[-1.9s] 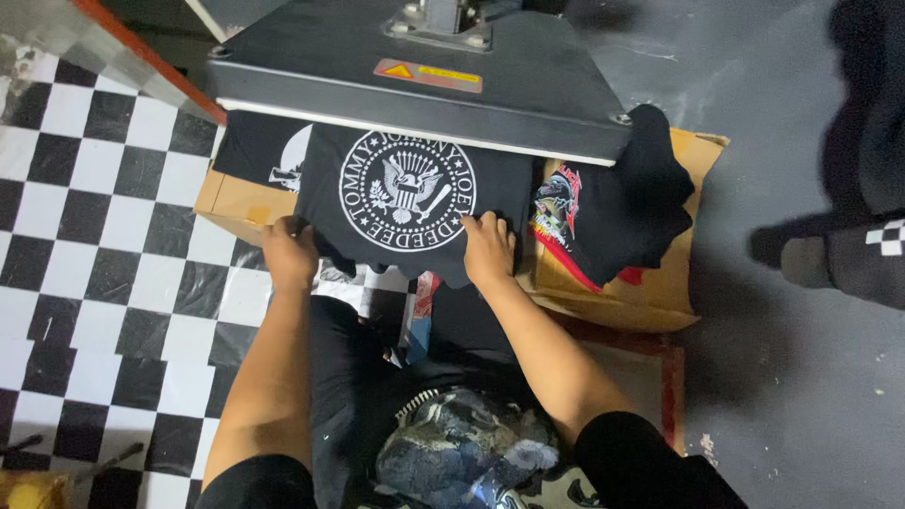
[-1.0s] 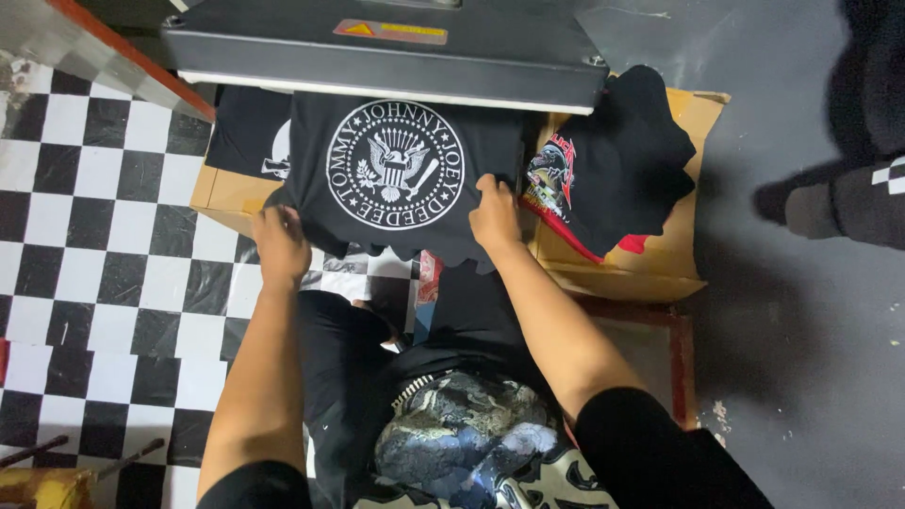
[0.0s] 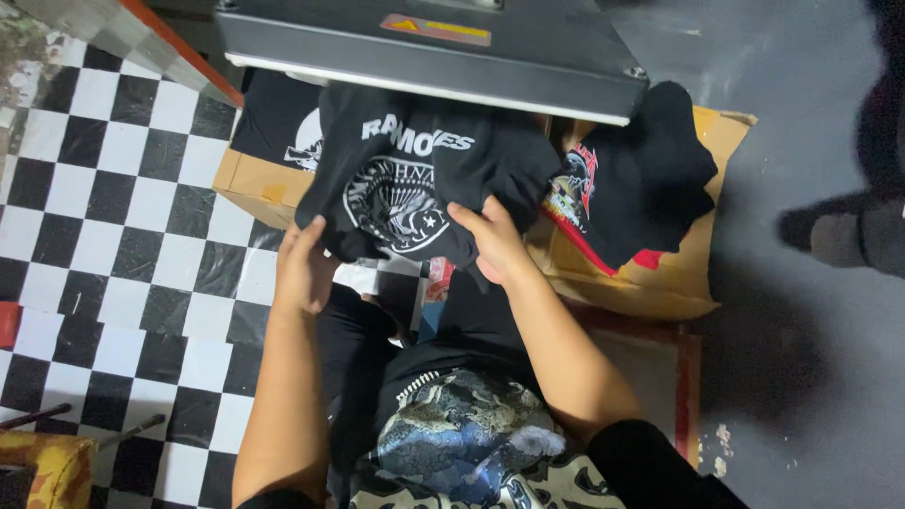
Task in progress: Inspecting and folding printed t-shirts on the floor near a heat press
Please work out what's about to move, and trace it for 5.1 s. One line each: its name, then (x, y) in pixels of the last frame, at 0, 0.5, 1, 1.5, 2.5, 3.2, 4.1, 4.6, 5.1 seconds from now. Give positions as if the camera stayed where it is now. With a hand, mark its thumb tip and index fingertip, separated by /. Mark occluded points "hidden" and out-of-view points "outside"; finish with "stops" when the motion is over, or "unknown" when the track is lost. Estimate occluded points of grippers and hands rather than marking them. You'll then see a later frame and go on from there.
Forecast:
black Ramones t-shirt: (413, 177) (422, 185) (420, 181) (280, 241) (162, 219) (128, 225) (175, 202) (194, 220) (219, 221)
left hand: (322, 218)/(323, 207) (349, 235)/(343, 232) (357, 238)/(357, 240) (201, 231)/(186, 221) outside outside (2, 226)/outside (108, 168)/(104, 169) (215, 223)/(213, 221)
right hand: (448, 204)/(456, 190) (437, 221)/(452, 195) (409, 214)/(442, 201) (316, 201)/(325, 181) (315, 180)/(312, 148) (315, 145)/(313, 130) (334, 161)/(336, 154) (212, 156)/(222, 154) (228, 209)/(240, 199)

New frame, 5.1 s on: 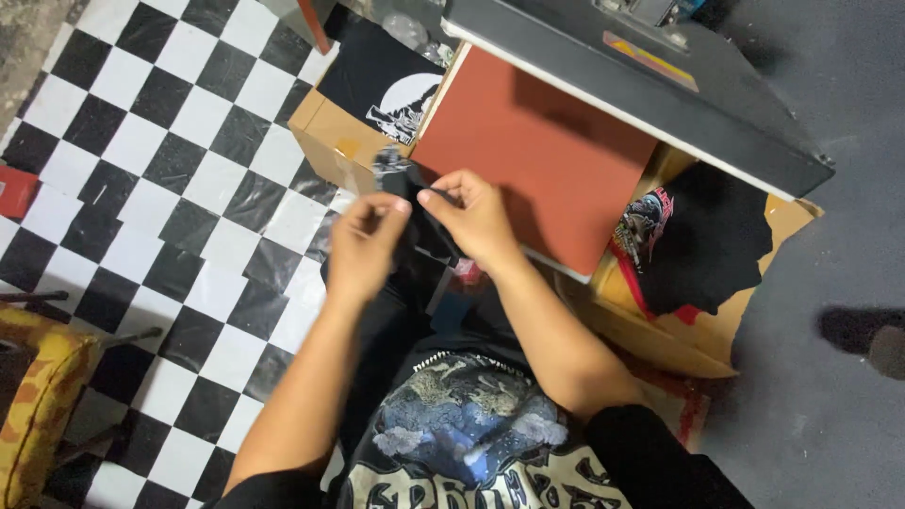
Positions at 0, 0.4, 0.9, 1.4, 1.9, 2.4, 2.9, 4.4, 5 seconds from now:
black Ramones t-shirt: (407, 205) (410, 185) (411, 183) (405, 184) (417, 208) (429, 241) (411, 215) (381, 218) (415, 115)
left hand: (406, 208)/(400, 203) (419, 214)/(414, 205) (405, 214)/(406, 193) (419, 221)/(413, 203) (417, 217)/(414, 196) (402, 217)/(385, 204) (344, 191)/(342, 183) (311, 184)/(313, 175) (319, 111)/(326, 98)
right hand: (421, 198)/(429, 189) (422, 211)/(426, 203) (437, 214)/(430, 196) (432, 217)/(425, 202) (446, 215)/(440, 201) (452, 243)/(449, 231) (473, 200)/(472, 190) (455, 212)/(452, 208) (450, 177)/(447, 168)

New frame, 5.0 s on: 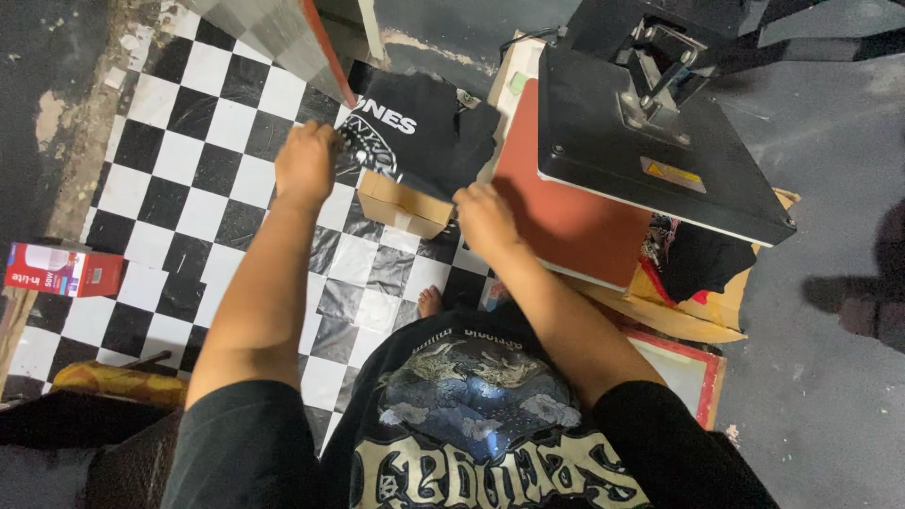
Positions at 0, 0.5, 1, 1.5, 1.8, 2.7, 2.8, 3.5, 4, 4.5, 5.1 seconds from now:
black Ramones t-shirt: (417, 139) (420, 169) stops
black t-shirt with colorful pink-lettered print: (700, 262) (700, 262) (700, 262) (700, 262) (700, 262) (851, 301) (834, 293) (764, 270) (826, 292) (837, 403) (787, 378)
left hand: (326, 154)/(331, 141) (361, 232)/(357, 215) (389, 265)/(376, 244) (455, 328)/(448, 325) (542, 329)/(532, 321) (702, 335)/(698, 308) (705, 333)/(697, 314) (681, 332)/(678, 315) (713, 337)/(704, 326) (818, 362)/(820, 333) (748, 372)/(751, 330)
right hand: (461, 208)/(457, 199) (455, 252)/(454, 236) (449, 256)/(444, 240) (498, 320)/(498, 316) (568, 316)/(563, 311) (706, 294)/(710, 291) (697, 285)/(700, 286) (661, 265)/(663, 260) (738, 284)/(741, 283) (823, 347)/(836, 343) (827, 334)/(835, 326)

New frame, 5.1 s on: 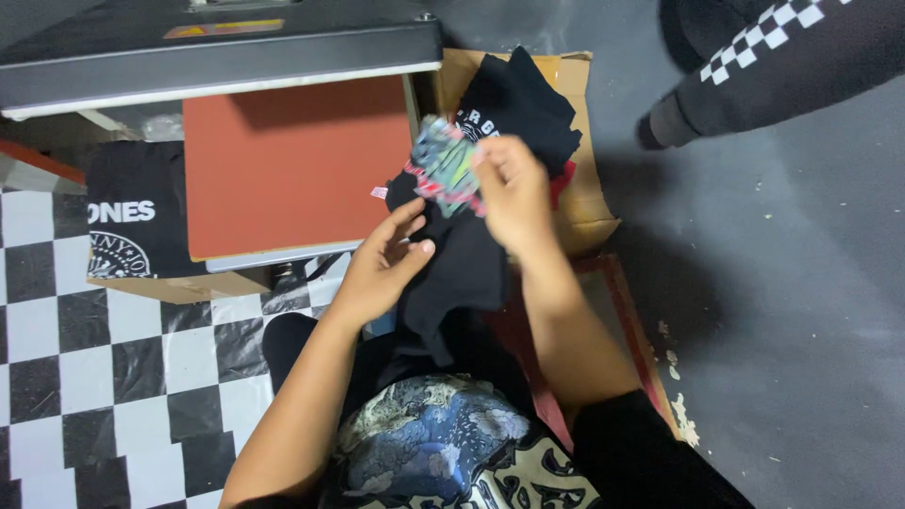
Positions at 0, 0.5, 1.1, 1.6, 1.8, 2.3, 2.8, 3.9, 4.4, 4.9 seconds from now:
black t-shirt with colorful pink-lettered print: (452, 233) (526, 78) (496, 162) (497, 168) (500, 162) (543, 109) (543, 179) hidden hidden hidden
red t-shirt with yellow print: (563, 181) (563, 181) (563, 181) (563, 181) (563, 181) (519, 132) (577, 111) (496, 154) (493, 130) (418, 204)
stack of black printed t-shirts: (520, 110) (520, 110) (520, 110) (520, 110) (517, 99) (543, 183) (584, 173) (489, 194) stops
left hand: (433, 249)/(422, 203) (441, 241)/(441, 220) (417, 261)/(408, 250) (423, 252)/(417, 240) (428, 250)/(422, 237) (516, 228)/(472, 156) (512, 146)/(532, 108) (389, 268)/(376, 266) (429, 285)/(432, 274) (432, 256)/(422, 238)
right hand: (477, 164)/(473, 152) (528, 56)/(521, 52) (423, 227)/(439, 191) (437, 215)/(442, 199) (453, 203)/(461, 182) (530, 132)/(541, 123) (609, 107)/(628, 103) (455, 228)/(458, 214) (497, 172)/(501, 170) (468, 191)/(458, 162)

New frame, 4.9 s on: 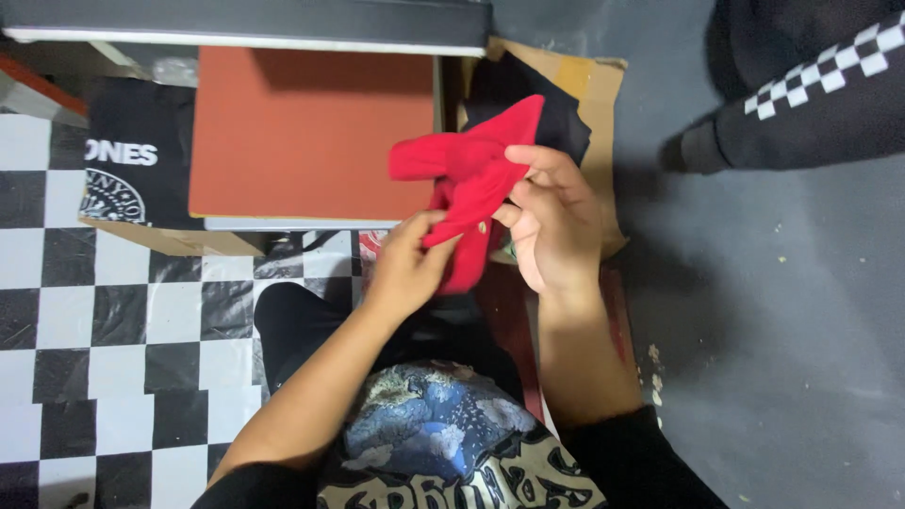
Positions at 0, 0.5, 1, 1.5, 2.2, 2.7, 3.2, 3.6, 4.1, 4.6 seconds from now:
red t-shirt with yellow print: (467, 181) (377, 290) (330, 317) (259, 271) (269, 283) (293, 283) (325, 298) (326, 307) (330, 300) (339, 265)
left hand: (459, 241)/(453, 220) (313, 264)/(307, 260) (301, 280)/(323, 272) (226, 281)/(222, 242) (253, 280)/(236, 285) (296, 296)/(283, 290) (305, 301)/(283, 309) (305, 305)/(301, 298) (322, 321)/(299, 286) (327, 292)/(311, 287)
right hand: (514, 179)/(508, 148) (412, 211)/(411, 196) (325, 304)/(315, 249) (289, 290)/(289, 269) (295, 286)/(303, 272) (311, 299)/(313, 288) (338, 279)/(330, 259) (337, 291)/(331, 262) (346, 282)/(341, 274) (346, 262)/(331, 249)

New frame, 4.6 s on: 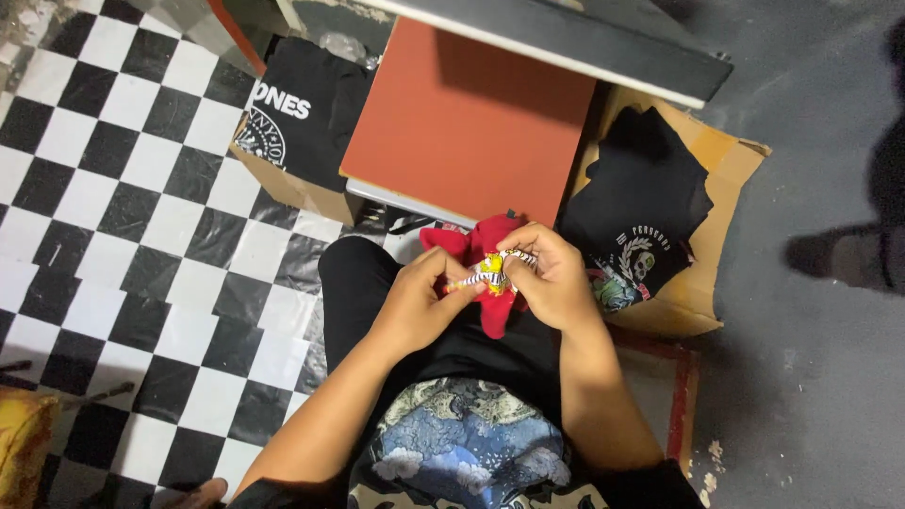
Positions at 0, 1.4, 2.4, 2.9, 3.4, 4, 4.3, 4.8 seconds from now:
red t-shirt with yellow print: (484, 269) (472, 281) (501, 292) (500, 277) (503, 274) (486, 280) (479, 280) (498, 284)
left hand: (479, 293)/(464, 284) (471, 304)/(457, 289) (466, 290)/(463, 279) (471, 280)/(461, 267) (487, 304)/(468, 288) (456, 242)/(458, 219) (477, 277)/(491, 252) (472, 273)/(464, 261)
right hand: (499, 269)/(492, 253) (497, 286)/(491, 280) (514, 280)/(516, 266) (510, 280)/(517, 239) (515, 270)/(522, 264) (524, 286)/(538, 286) (509, 284)/(522, 217) (519, 257)/(533, 242)

